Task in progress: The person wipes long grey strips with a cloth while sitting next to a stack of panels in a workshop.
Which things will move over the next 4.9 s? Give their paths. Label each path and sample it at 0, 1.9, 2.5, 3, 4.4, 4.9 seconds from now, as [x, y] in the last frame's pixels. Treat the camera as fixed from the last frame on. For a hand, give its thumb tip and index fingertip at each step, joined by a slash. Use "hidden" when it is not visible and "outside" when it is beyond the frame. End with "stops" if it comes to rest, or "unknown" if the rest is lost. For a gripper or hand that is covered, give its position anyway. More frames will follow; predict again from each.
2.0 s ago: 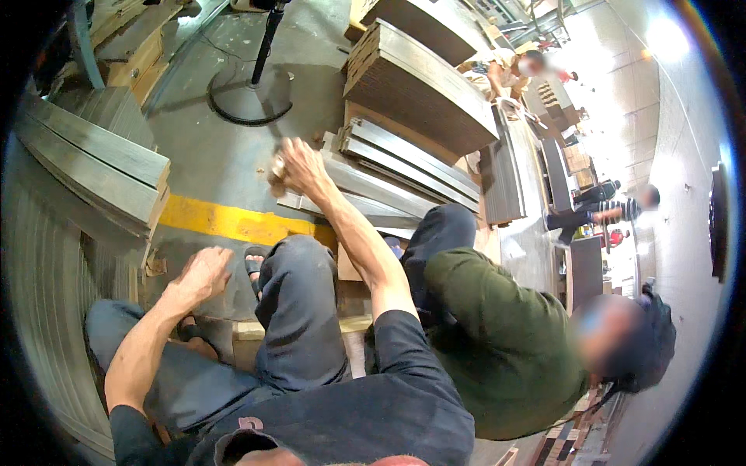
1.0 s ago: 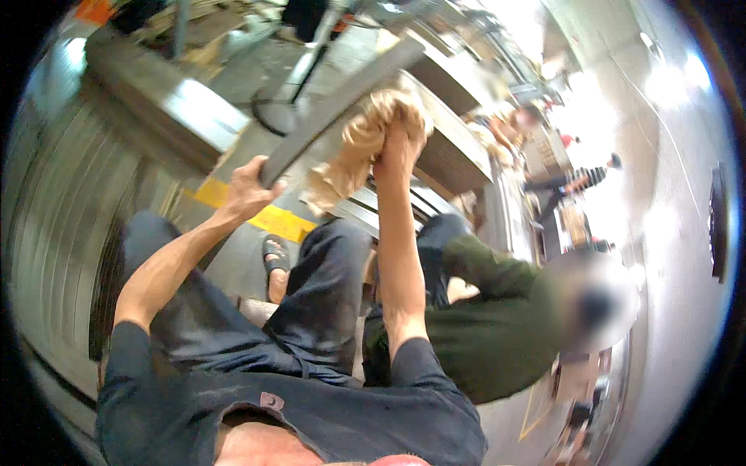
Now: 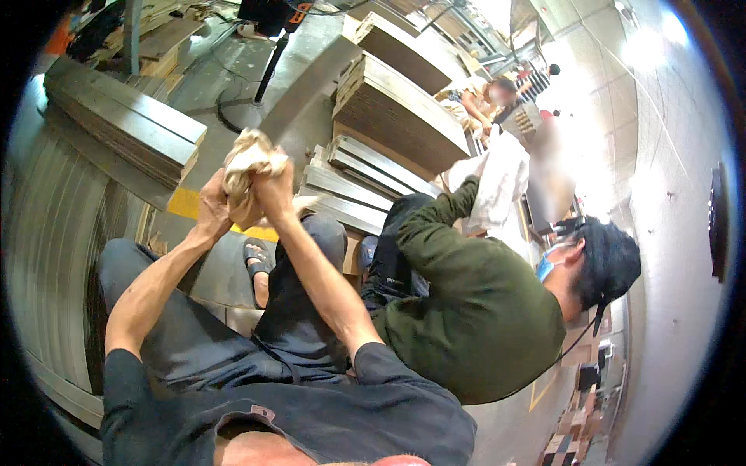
beige wiping cloth: [246, 170] [194, 265] [217, 285] [247, 205] [262, 184] [248, 176]
long grey strip: [291, 111] [112, 258] [84, 229] [78, 185] [129, 151] [129, 151]
right hand: [260, 159]/[263, 147] [187, 271]/[185, 245] [217, 283]/[213, 262] [244, 186]/[241, 178] [260, 183]/[260, 162] [249, 177]/[256, 157]

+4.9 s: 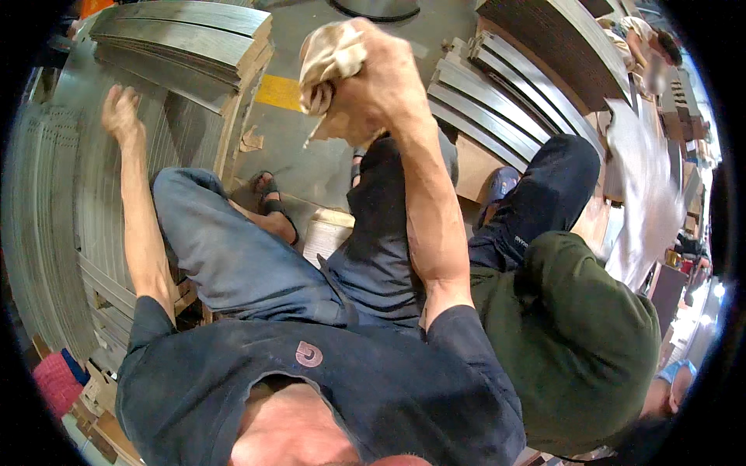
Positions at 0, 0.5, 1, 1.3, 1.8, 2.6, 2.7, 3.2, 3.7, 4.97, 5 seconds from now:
beige wiping cloth: [331, 70] [429, 134] [412, 119] [390, 79] [304, 104] [321, 117] [329, 103] [317, 129] [346, 79] [320, 172] [324, 172]
long grey strip: [478, 134] [478, 134] [464, 117] [458, 86] [366, 170] [55, 262] [52, 239] [67, 254] [63, 246] [107, 284] [103, 293]
left hand: [128, 91]/[118, 89] [156, 116]/[160, 107] [195, 112]/[201, 105] [223, 100]/[226, 85] [230, 2]/outside unknown
right hand: [332, 71]/[342, 45] [431, 126]/[433, 121] [440, 107]/[440, 105] [417, 63]/[408, 62] [309, 89]/[296, 72] [314, 109]/[324, 78] [308, 104]/[321, 75] [332, 96]/[338, 71] [339, 87]/[341, 69] [305, 85]/[289, 69] [308, 74]/[291, 59]

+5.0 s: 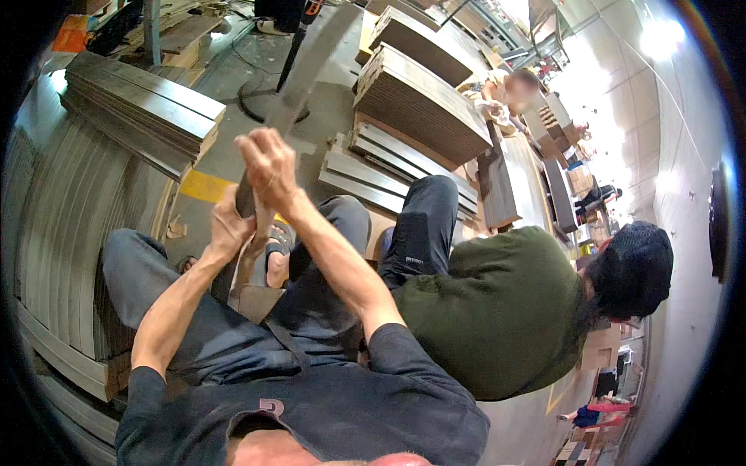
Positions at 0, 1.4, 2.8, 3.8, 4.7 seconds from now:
beige wiping cloth: [261, 221] [258, 225] [240, 280] [202, 204] [298, 203]
long grey strip: [277, 126] [316, 103] [129, 154] [136, 149] [158, 131]
left hand: [265, 209]/[249, 190] [260, 206]/[248, 176] [141, 107]/[102, 120] [148, 125]/[122, 123] [132, 127]/[123, 112]
right hand: [253, 150]/[246, 137] [270, 203]/[266, 196] [248, 250]/[242, 249] [183, 185]/[203, 189] [329, 183]/[323, 188]

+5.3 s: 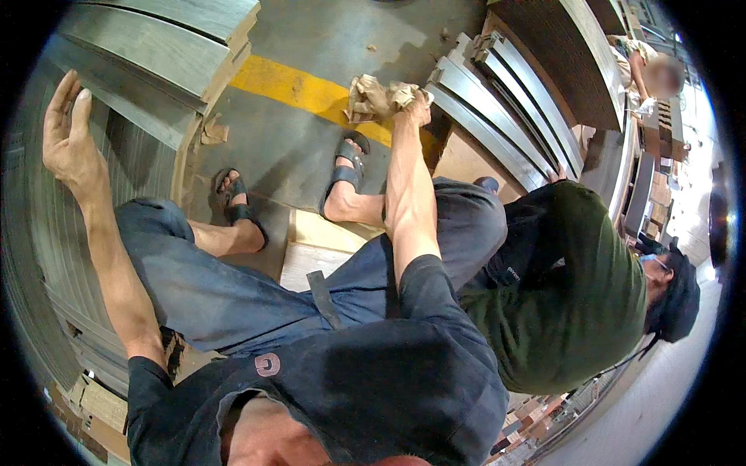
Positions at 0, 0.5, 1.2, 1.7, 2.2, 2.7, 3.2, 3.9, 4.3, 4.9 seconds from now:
beige wiping cloth: [382, 100] [388, 100] [330, 122] [237, 201] [315, 210] [284, 185] [478, 52] [182, 270] [423, 127] [572, 154]
long grey strip: [480, 137] [481, 135] [430, 143] [400, 181] [458, 233] [431, 214] [221, 255] [297, 214] [242, 296] [328, 288]
left hand: [84, 92]/[73, 76] [81, 103]/[71, 85] [107, 101]/[102, 77] [306, 183]/[321, 150] [258, 184]/[257, 157] [192, 260]/[187, 216] [153, 352]/[133, 325] [218, 286]/[201, 252] [202, 323]/[180, 299] [259, 324]/[226, 287]
right hand: [418, 91]/[419, 93] [432, 93]/[424, 96] [346, 115]/[345, 110] [240, 186]/[238, 189] [333, 179]/[346, 151] [285, 146]/[274, 120] [484, 39]/[484, 29] [217, 262]/[167, 258] [456, 59]/[460, 35] [574, 65]/[592, 37]

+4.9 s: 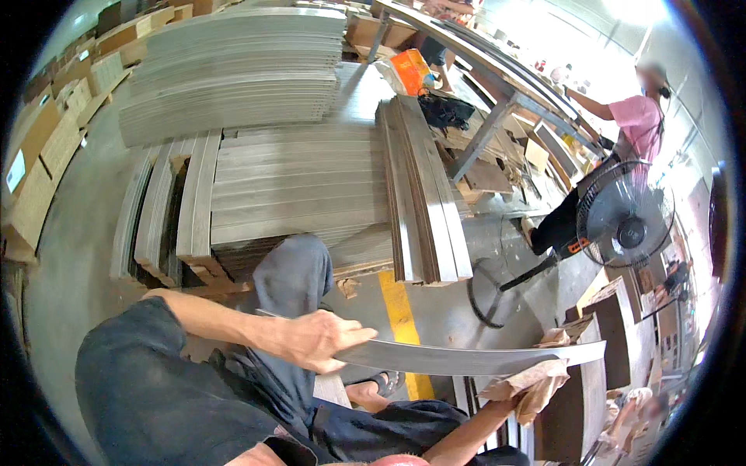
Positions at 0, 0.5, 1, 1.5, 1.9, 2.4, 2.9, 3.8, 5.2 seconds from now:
beige wiping cloth: [534, 382] [480, 343] [458, 332] [444, 357] [358, 384] [390, 355] [394, 349] [466, 383] [546, 275]
long grey strip: [437, 360] [563, 294] [378, 208] [361, 173] [381, 189] [381, 197] [397, 200] stops
long grey strip: [474, 406] [474, 406] [474, 406] [474, 406] [474, 406] [474, 406] [474, 406] [474, 406] [530, 327]
left hand: [342, 363]/[377, 331] [456, 339]/[468, 293] [373, 169]/[390, 169] [380, 182]/[383, 162] [399, 308]/[387, 260] [395, 224]/[381, 208] [407, 214]/[387, 203] [417, 210]/[423, 198] [458, 320]/[481, 284]
right hand: [546, 343]/[559, 335] [491, 321]/[515, 310] [456, 331]/[480, 309] [443, 345]/[455, 333] [370, 364]/[388, 346] [403, 343]/[419, 342] [398, 340]/[410, 337] [471, 374]/[473, 370] [583, 252]/[591, 246]

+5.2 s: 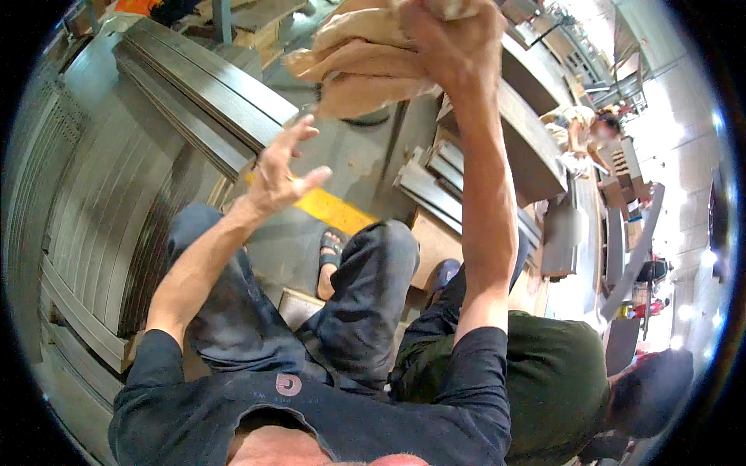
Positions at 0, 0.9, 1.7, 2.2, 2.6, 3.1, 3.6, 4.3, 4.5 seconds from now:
beige wiping cloth: [373, 56] [356, 128] [473, 111] [374, 142] [410, 62] [281, 136] [302, 178] [277, 233] [291, 223]
long grey strip: [396, 130] [395, 92] [396, 123] [386, 114] [393, 133] [334, 113] [156, 219] [109, 195] [75, 202]
left hand: [322, 169]/[313, 117] [340, 170]/[326, 151] [335, 194]/[326, 174] [327, 196]/[318, 176] [327, 207]/[323, 187] [293, 189]/[280, 136] [18, 181]/[29, 168] [76, 120]/[61, 87] unknown
right hand: [406, 2]/outside [346, 124]/[362, 108] [452, 101]/[442, 89] [411, 122]/[398, 110] [466, 52]/[456, 48] [309, 123]/[333, 95] [299, 175]/[297, 144] [265, 210]/[271, 181] [275, 211]/[282, 182]

